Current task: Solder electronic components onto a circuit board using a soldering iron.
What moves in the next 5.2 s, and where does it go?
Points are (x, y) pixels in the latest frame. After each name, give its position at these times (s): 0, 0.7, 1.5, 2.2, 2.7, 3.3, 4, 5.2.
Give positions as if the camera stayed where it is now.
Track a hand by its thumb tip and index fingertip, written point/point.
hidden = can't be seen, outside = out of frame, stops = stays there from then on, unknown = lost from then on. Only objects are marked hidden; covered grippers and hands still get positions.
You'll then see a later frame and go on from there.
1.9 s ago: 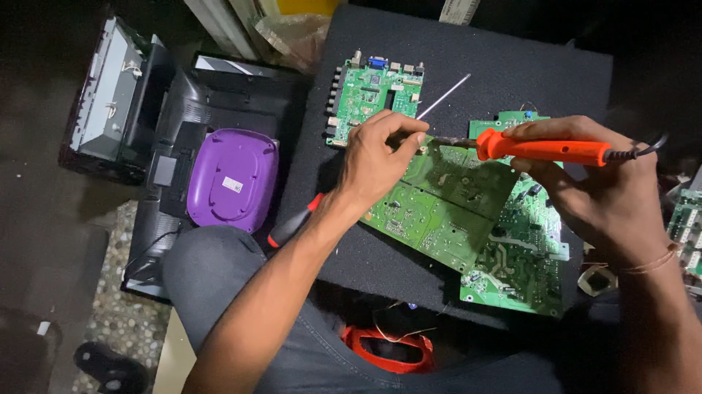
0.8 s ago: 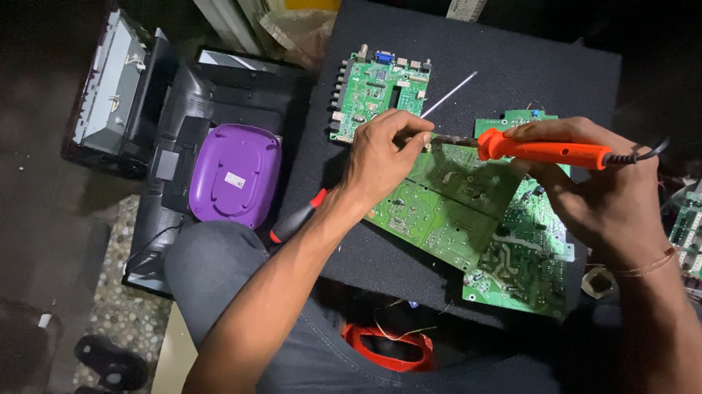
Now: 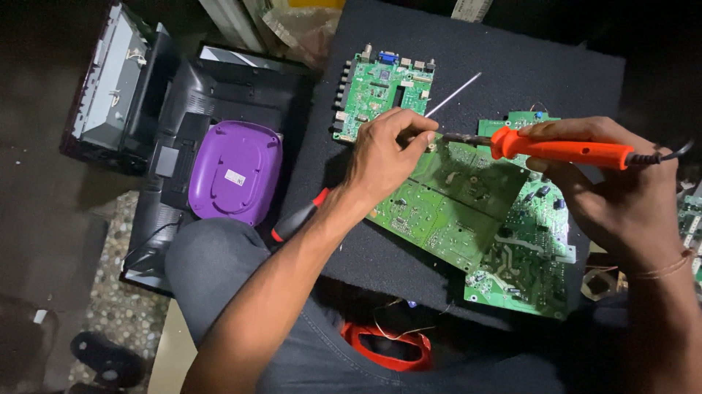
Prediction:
orange soldering iron: (547, 149) (538, 151) (540, 150) (552, 147) (549, 149) (547, 149) (554, 149) (565, 149)
right hand: (529, 157)/(536, 136) (521, 161)/(525, 137) (521, 163)/(528, 138) (534, 153)/(539, 133) (533, 159)/(536, 137) (529, 160)/(535, 136) (536, 158)/(541, 137) (547, 158)/(553, 135)

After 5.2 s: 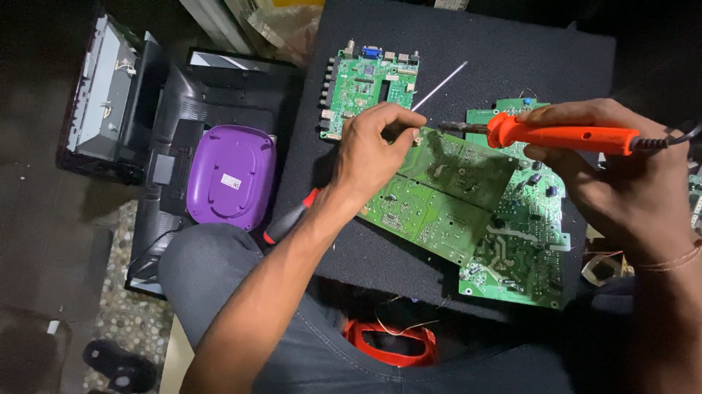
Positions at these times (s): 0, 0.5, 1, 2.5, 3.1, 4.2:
orange soldering iron: (547, 135) (546, 135) (531, 139) (520, 137) stops
right hand: (530, 145)/(534, 121) (524, 145)/(532, 121) (513, 148)/(517, 127) (513, 145)/(507, 129) (510, 146)/(508, 129) (508, 149)/(507, 130)

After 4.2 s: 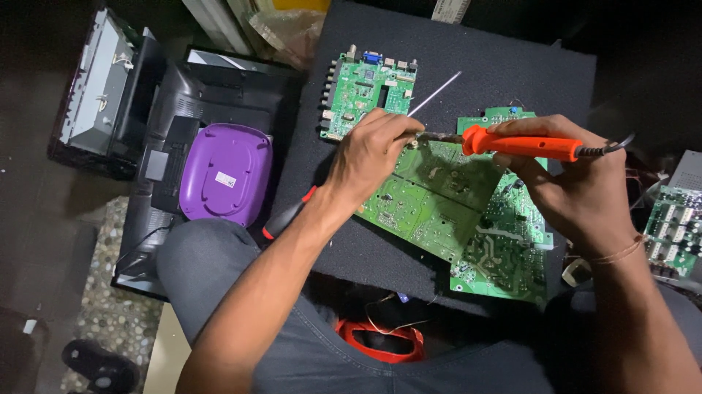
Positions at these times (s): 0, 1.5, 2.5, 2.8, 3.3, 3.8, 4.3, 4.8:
orange soldering iron: (511, 144) (588, 128) (523, 139) (516, 139) (512, 142) stops
right hand: (499, 152)/(498, 135) (563, 136)/(585, 112) (504, 147)/(510, 128) (501, 146)/(503, 128) (497, 149)/(500, 131) stops

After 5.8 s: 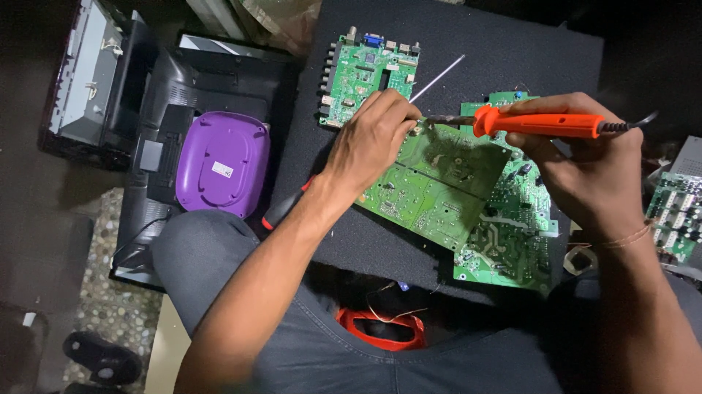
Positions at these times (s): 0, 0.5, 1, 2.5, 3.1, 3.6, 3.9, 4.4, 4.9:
orange soldering iron: (526, 123) (522, 126) (521, 127) (507, 132) (508, 131) (498, 138) (499, 137) (490, 142) (489, 145)
left hand: (411, 123)/(415, 116) (415, 122)/(418, 116) (414, 125)/(417, 115) (409, 121)/(410, 113) (407, 122)/(407, 118) (399, 115)/(401, 114) (399, 116)/(402, 116) (401, 117)/(402, 116) (401, 114)/(400, 105)
right hand: (508, 131)/(514, 112) (505, 133)/(509, 117) (507, 134)/(512, 115) (492, 137)/(494, 121) (495, 136)/(494, 120) (486, 145)/(488, 127) (488, 142)/(490, 125) (483, 147)/(486, 132) (480, 151)/(482, 139)

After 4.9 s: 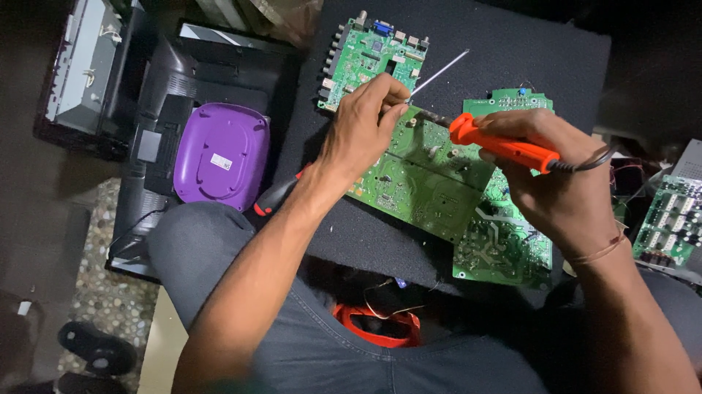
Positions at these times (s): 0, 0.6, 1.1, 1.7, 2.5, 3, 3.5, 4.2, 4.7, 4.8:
orange soldering iron: (494, 141) (526, 124) (525, 126) (521, 124) (512, 126) (506, 128) (518, 119) (511, 127) (530, 121) (530, 122)
left hand: (404, 108)/(403, 99) (409, 112)/(413, 106) (414, 112)/(416, 108) (414, 111)/(418, 104) (407, 104)/(408, 94) (407, 104)/(408, 94) (407, 105)/(410, 96) (411, 108)/(413, 98) (413, 111)/(416, 102) (412, 111)/(416, 104)
right hand: (484, 147)/(486, 134) (506, 132)/(513, 112) (505, 133)/(512, 117) (502, 131)/(507, 113) (496, 134)/(499, 117) (491, 134)/(498, 118) (497, 127)/(508, 111) (502, 134)/(500, 117) (507, 128)/(515, 112) (509, 129)/(519, 113)

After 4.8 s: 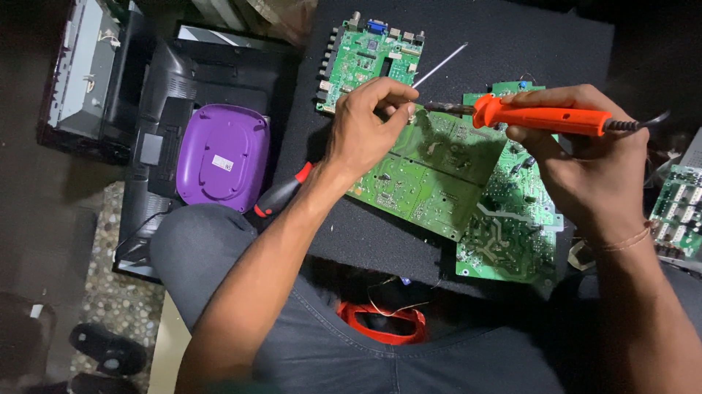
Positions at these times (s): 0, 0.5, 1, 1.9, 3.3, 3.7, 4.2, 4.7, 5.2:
orange soldering iron: (530, 115) (526, 116) (527, 118) (527, 118) (516, 124) (526, 120) (515, 124) (541, 113) (541, 113)
right hand: (509, 124)/(518, 106) (505, 121)/(512, 108) (508, 123)/(517, 110) (508, 124)/(515, 109) (503, 130)/(501, 114) (509, 126)/(515, 112) (500, 131)/(503, 115) (520, 122)/(535, 102) (519, 121)/(534, 103)

